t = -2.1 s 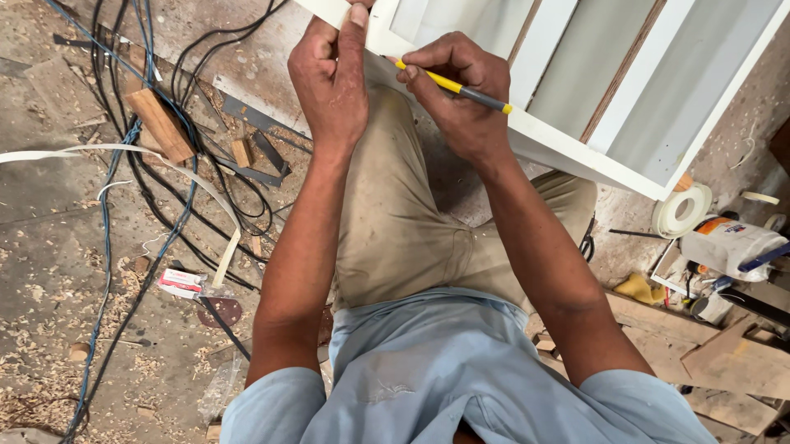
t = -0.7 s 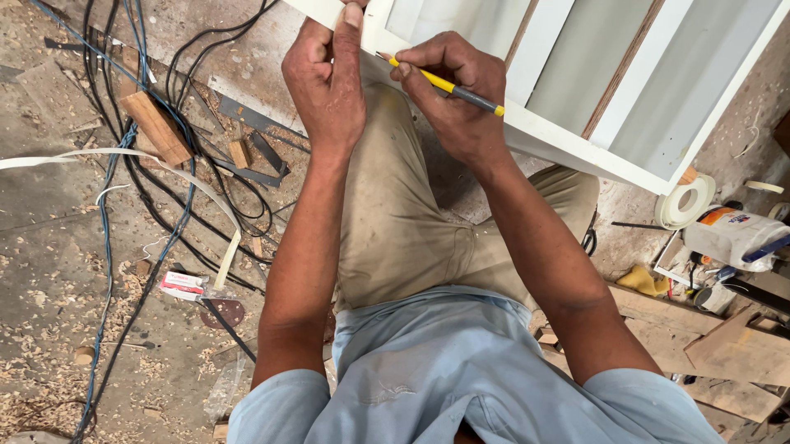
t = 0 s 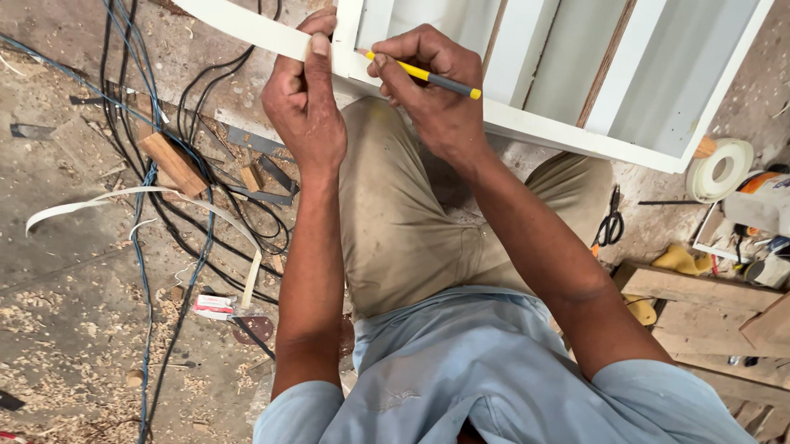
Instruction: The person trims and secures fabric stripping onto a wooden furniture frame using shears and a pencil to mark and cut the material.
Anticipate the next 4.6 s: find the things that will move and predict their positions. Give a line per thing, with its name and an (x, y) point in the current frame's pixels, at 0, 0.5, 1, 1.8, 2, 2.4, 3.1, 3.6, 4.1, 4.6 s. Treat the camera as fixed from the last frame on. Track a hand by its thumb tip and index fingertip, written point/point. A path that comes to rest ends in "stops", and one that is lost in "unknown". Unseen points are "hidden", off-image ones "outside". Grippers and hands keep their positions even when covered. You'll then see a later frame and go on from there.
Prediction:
yellow and grey pencil: (423, 75) (426, 80) (427, 83) (452, 106) (486, 132) (549, 148) outside hidden hidden hidden
white edge banding strip: (290, 42) (295, 45) (296, 47) (347, 64) (418, 72) (538, 78) (450, 24) (474, 93) (491, 91) (437, 115)
left hand: (319, 41)/(331, 19) (321, 42)/(333, 23) (323, 45)/(336, 25) (397, 74)/(407, 51) (466, 102)/(472, 82) (540, 128)/(546, 81) (436, 69)/(445, 61) (467, 135)/(448, 130) (492, 113)/(468, 114) (448, 117)/(418, 122)
right hand: (382, 55)/(381, 52) (388, 64)/(383, 56) (388, 67)/(384, 59) (413, 88)/(415, 54) (437, 132)/(450, 114) (509, 120)/(526, 108) (698, 213)/(681, 198) (711, 270)/(707, 263) (658, 245)/(653, 246) (597, 207)/(579, 188)

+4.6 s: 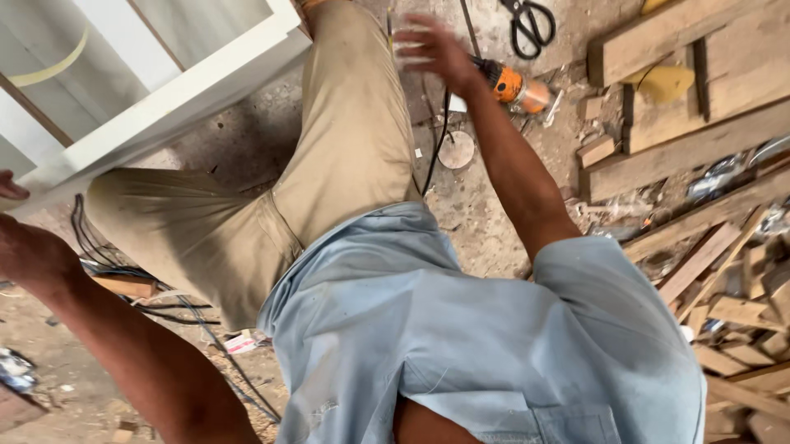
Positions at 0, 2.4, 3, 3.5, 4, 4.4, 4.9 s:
black metal shears: (523, 15) outside (475, 38) outside (174, 94) (83, 103) (76, 112)
white edge banding strip: (15, 205) hidden outside outside outside outside outside
left hand: outside/(35, 209) outside outside outside outside outside outside
right hand: (424, 24)/(404, 16) (493, 35)/(537, 12) (433, 57)/(470, 54) outside (161, 159)/(149, 123) (74, 170)/(77, 141) (64, 175)/(75, 146)

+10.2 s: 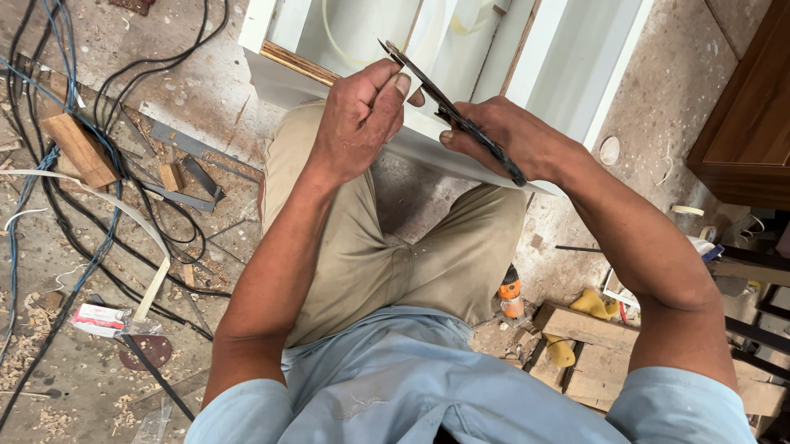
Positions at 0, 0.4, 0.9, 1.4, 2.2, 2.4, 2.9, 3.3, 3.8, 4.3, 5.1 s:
black metal shears: (453, 113) (450, 112) (454, 115) (450, 112) (485, 106) (475, 109) (478, 114) (486, 141) (351, 166) (342, 161) (341, 159)
white edge banding strip: (411, 80) (410, 80) (410, 78) (408, 80) (307, 64) (310, 60) (318, 62) (327, 62) (366, 71) (373, 81) (376, 84)
left hand: (404, 76)/(417, 98) (402, 76)/(416, 98) (402, 75)/(414, 100) (401, 74)/(412, 102) (282, 43)/(222, 29) (284, 41)/(232, 40) (295, 45)/(254, 46) (307, 48)/(282, 39) (337, 87)/(352, 53) (339, 92)/(352, 52) (344, 88)/(352, 52)
right hand: (442, 140)/(467, 142) (439, 139)/(466, 146) (442, 146)/(464, 144) (439, 139)/(470, 145) (468, 130)/(494, 126) (461, 133)/(488, 127) (463, 136)/(491, 132) (477, 173)/(455, 179) (367, 181)/(332, 221) (353, 170)/(322, 215) (349, 171)/(322, 215)

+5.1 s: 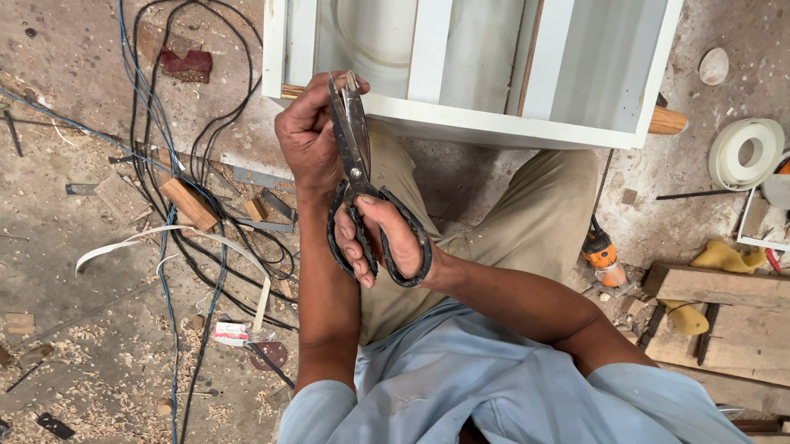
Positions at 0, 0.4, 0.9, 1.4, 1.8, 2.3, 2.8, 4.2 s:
left hand: (342, 119)/(345, 81) (342, 119)/(345, 85) (338, 123)/(345, 86) (338, 126)/(345, 90) (338, 128)/(339, 94) (341, 127)/(346, 92) (344, 126)/(349, 93) (340, 130)/(342, 98)

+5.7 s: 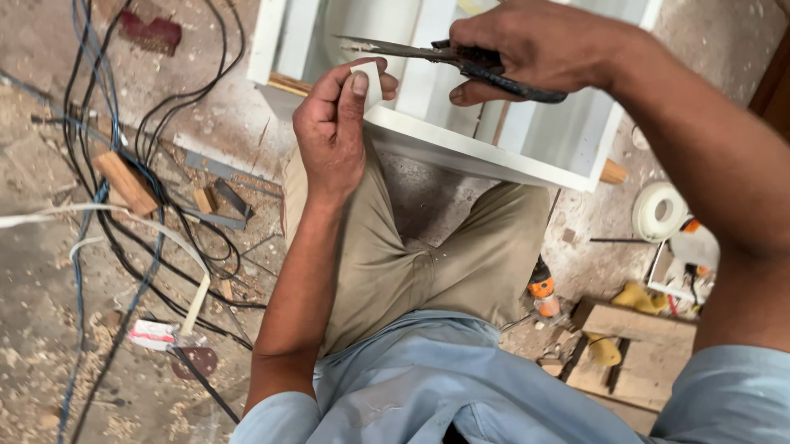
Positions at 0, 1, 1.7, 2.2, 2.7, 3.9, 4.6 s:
black metal shears: (457, 59) (422, 46) stops
white edge banding strip: (370, 84) (371, 104) (377, 104) stops
left hand: (358, 78)/(378, 64) (369, 112)/(359, 98) (374, 115)/(364, 97) (374, 115)/(366, 94) stops
right hand: (452, 105)/(479, 73) (468, 38)/outside (454, 54)/outside (450, 58)/outside (450, 58)/outside (449, 53)/outside (451, 62)/outside

